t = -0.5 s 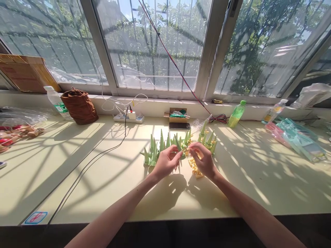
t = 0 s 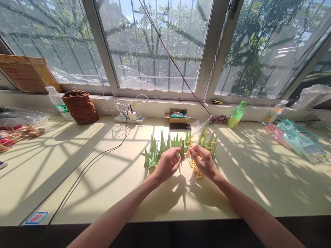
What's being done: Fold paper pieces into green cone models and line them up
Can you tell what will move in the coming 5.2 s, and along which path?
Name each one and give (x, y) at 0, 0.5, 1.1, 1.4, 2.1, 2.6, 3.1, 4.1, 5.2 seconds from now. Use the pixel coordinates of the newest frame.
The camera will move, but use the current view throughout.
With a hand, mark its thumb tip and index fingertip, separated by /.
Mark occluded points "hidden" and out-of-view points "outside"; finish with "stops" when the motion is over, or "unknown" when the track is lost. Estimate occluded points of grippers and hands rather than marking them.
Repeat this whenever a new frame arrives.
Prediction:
green paper cone: (183, 149) (185, 152) (181, 148) (181, 149) (183, 147) (185, 158) (183, 151) (183, 150) (185, 159)
left hand: (183, 156)/(184, 154) (185, 158)/(186, 158) (184, 153)/(183, 154) (185, 154)/(182, 156) (182, 153)/(181, 147) (183, 153)/(181, 149) (183, 154)/(181, 146) (187, 158)/(184, 156) (186, 157)/(182, 155)

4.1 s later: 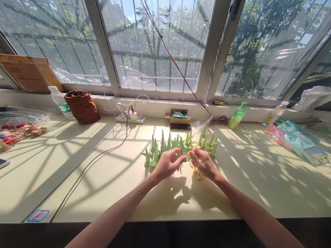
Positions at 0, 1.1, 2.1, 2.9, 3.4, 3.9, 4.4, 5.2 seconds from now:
green paper cone: (184, 150) (185, 159) (185, 158) (185, 152) (187, 160) (185, 150) (185, 157) (185, 150)
left hand: (187, 158)/(185, 156) (186, 157)/(183, 155) (183, 151)/(182, 161) (182, 149)/(180, 162) (186, 155)/(183, 157) (185, 154)/(182, 148) (183, 150)/(183, 164) (185, 156)/(184, 152)

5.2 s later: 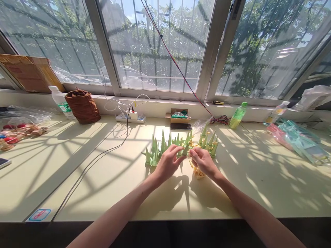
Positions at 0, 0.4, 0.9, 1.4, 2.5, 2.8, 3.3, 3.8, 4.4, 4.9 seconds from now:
green paper cone: (186, 149) (186, 158) (185, 153) (187, 149) (186, 150) (186, 152) (186, 155) (186, 153) (188, 148) (189, 156)
left hand: (186, 156)/(184, 151) (185, 153)/(182, 162) (187, 158)/(183, 155) (183, 150)/(183, 160) (187, 160)/(187, 153) (186, 160)/(188, 151) (184, 152)/(181, 163) (188, 160)/(184, 155) (182, 150)/(184, 160) (186, 154)/(188, 165)

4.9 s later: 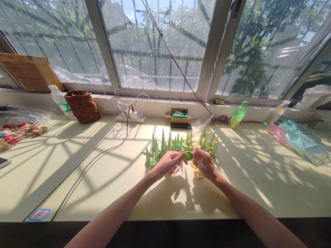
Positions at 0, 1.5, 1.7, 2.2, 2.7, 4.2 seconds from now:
green paper cone: (189, 156) (189, 152) (188, 158) (188, 161) (188, 162) (183, 161)
left hand: (186, 153)/(188, 165) (184, 151)/(185, 148) (187, 154)/(186, 152) (189, 158)/(187, 152) (189, 160)/(188, 150) (187, 156)/(187, 151)

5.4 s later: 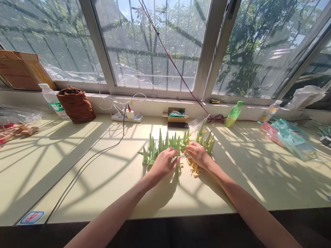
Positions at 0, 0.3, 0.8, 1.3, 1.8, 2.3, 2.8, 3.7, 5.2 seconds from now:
green paper cone: (177, 172) (177, 172) (177, 172) (177, 174) (177, 174) (178, 174) (178, 174) (177, 159) (176, 153)
small yellow paper piece: (181, 165) (181, 165) (181, 165) (181, 165) (181, 165) (181, 165) (182, 166) (178, 152) (181, 155)
left hand: (180, 157)/(179, 156) (179, 158)/(179, 156) (178, 159)/(179, 157) (179, 159)/(178, 159) (179, 159)/(178, 159) (179, 160)/(178, 159) (179, 160)/(178, 159) (175, 149)/(175, 151) (180, 156)/(180, 148)

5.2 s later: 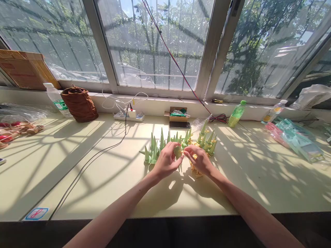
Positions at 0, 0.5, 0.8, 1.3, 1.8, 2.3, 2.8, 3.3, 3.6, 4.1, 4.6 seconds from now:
right hand: (185, 152)/(184, 153) (184, 154)/(183, 151) (184, 153)/(184, 155) (184, 154)/(183, 152) (184, 153)/(183, 154) (186, 152)/(189, 161) (184, 154)/(184, 157) (184, 155)/(183, 153) (184, 154)/(184, 157) (184, 154)/(183, 153) (185, 154)/(185, 159)

